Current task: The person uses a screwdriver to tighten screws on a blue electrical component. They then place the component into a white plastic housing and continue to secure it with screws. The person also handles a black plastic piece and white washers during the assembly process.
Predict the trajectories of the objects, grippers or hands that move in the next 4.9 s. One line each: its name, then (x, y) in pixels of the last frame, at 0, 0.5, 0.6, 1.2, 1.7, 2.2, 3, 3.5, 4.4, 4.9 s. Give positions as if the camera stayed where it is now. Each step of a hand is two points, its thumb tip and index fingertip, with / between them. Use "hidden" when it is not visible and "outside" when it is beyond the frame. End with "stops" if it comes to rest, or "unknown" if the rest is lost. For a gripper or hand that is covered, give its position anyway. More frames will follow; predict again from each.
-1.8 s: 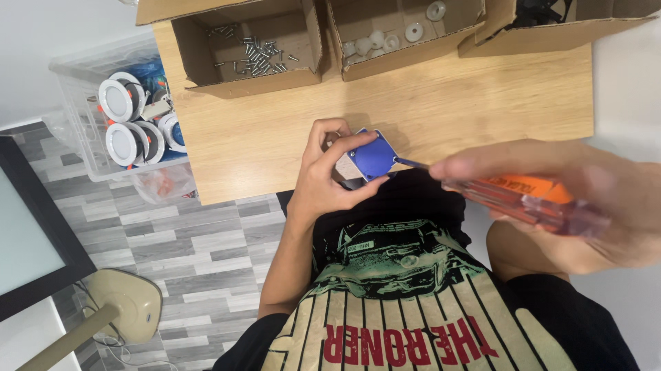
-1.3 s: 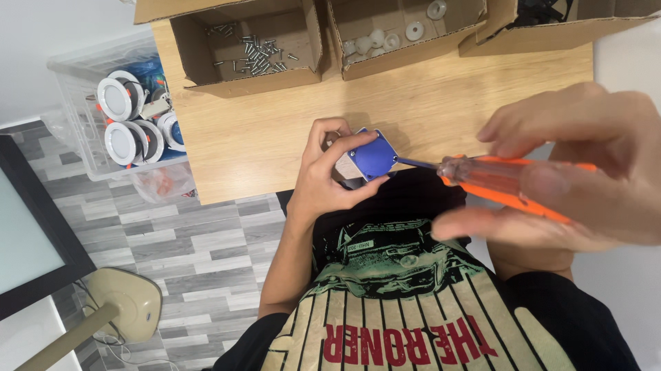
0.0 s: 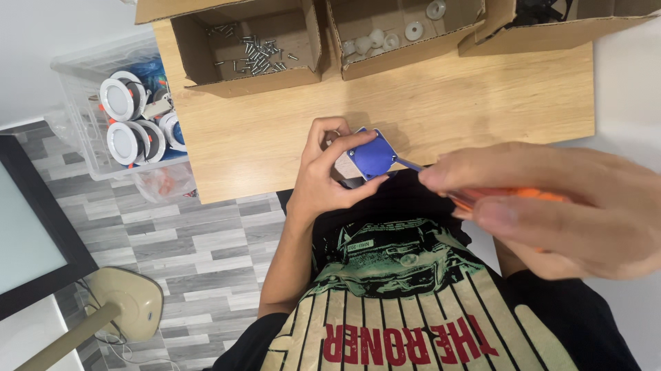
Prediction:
orange-handled screwdriver: (475, 198) (463, 189) (463, 193) (455, 213) (445, 190) (454, 196) (446, 204) (447, 187) (440, 174) (445, 139)
left hand: (387, 176)/(373, 134) (385, 175)/(371, 134) (386, 174)/(371, 134) (387, 177)/(371, 135) (387, 177)/(372, 137) (387, 178)/(372, 136) (385, 177)/(371, 136) (385, 177)/(370, 136) (393, 184)/(367, 135) (406, 176)/(357, 138)
right hand: (499, 205)/(452, 183) (399, 206)/(471, 176) (384, 200)/(478, 181) (463, 230)/(411, 198) (391, 194)/(456, 190) (461, 194)/(438, 179) (492, 203)/(456, 216) (480, 191)/(447, 164) (460, 171)/(444, 141) (420, 147)/(484, 105)

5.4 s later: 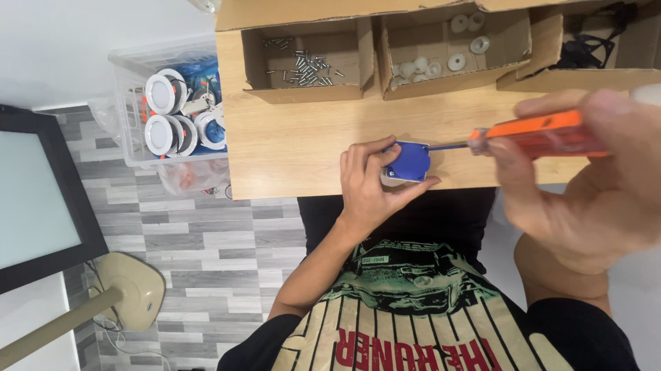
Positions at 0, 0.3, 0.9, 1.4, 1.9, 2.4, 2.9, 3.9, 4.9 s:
blue and white electrical socket: (407, 163) (408, 163) (402, 161) (402, 161) (402, 161) (402, 161) (402, 161) (402, 161) (400, 184)
orange-handled screwdriver: (516, 139) (499, 95) (359, 50) (378, 65) (449, 90) (481, 162) (475, 191) (541, 211) (547, 170)
small metal screw: hidden hidden hidden hidden (324, 52) (342, 135) (352, 178) (398, 209) (429, 176)
left hand: (438, 180)/(394, 153) (440, 184)/(397, 151) (435, 370)/outside (409, 367)/outside (420, 301)/(430, 299) (345, 182)/(326, 151) (358, 182)/(354, 175) (401, 211)/(397, 181) (423, 209)/(410, 158)
right hand: (509, 129)/(597, 98) (532, 111)/(599, 73) (370, 63)/(395, 48) (393, 79)/(428, 62) (485, 107)/(541, 104) (529, 179)/(581, 171) (524, 203)/(567, 193) (619, 223)/(625, 199) (516, 185)/(566, 149)

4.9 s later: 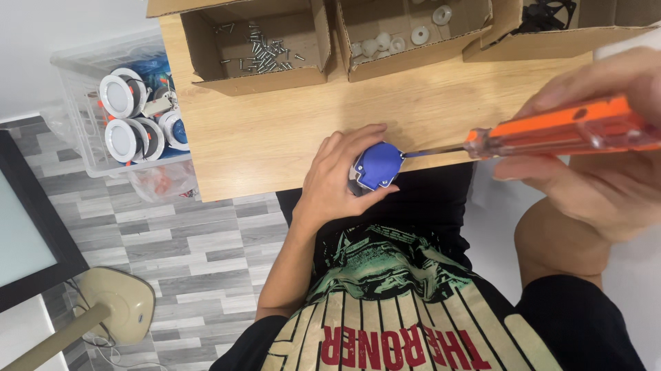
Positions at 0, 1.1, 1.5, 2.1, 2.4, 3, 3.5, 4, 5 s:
orange-handled screwdriver: (522, 138) (513, 136) (512, 142) (493, 157) (489, 170) (487, 171) (487, 158) (485, 159) (466, 146)
right hand: (491, 156)/(539, 114) (483, 159)/(499, 110) (521, 163)/(566, 113) (477, 179)/(523, 154) (496, 183)/(487, 160) (490, 176)/(488, 147) (462, 186)/(550, 123) (486, 156)/(473, 160) (451, 152)/(483, 135)

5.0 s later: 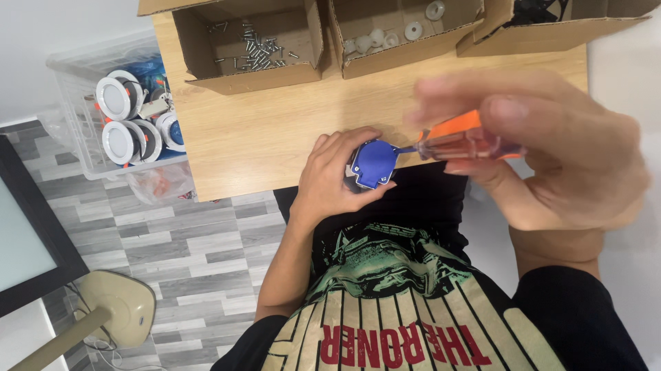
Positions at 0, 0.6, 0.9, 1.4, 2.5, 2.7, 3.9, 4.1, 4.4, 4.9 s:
orange-handled screwdriver: (456, 141) (452, 149) (458, 157) (464, 151) (466, 156) (473, 154) (454, 152) (462, 140) (524, 122) (486, 83)
small metal screw: (396, 150) (400, 151) (400, 148) (401, 151) (409, 170) (414, 189) (414, 205) (411, 204) (396, 146) (391, 149)
left hand: (395, 187)/(378, 136) (396, 186)/(379, 135) (396, 186)/(378, 134) (395, 185)/(378, 134) (396, 185)/(378, 137) (397, 185)/(380, 138) (395, 185)/(377, 138) (395, 183)/(378, 138) (397, 182)/(379, 137) (384, 177)/(376, 131)
right hand: (442, 148)/(473, 130) (454, 166)/(480, 141) (441, 160)/(456, 145) (456, 162)/(486, 122) (422, 158)/(478, 127) (456, 169)/(494, 114) (427, 160)/(489, 121) (429, 151)/(513, 106) (502, 109)/outside (492, 66)/(607, 37)

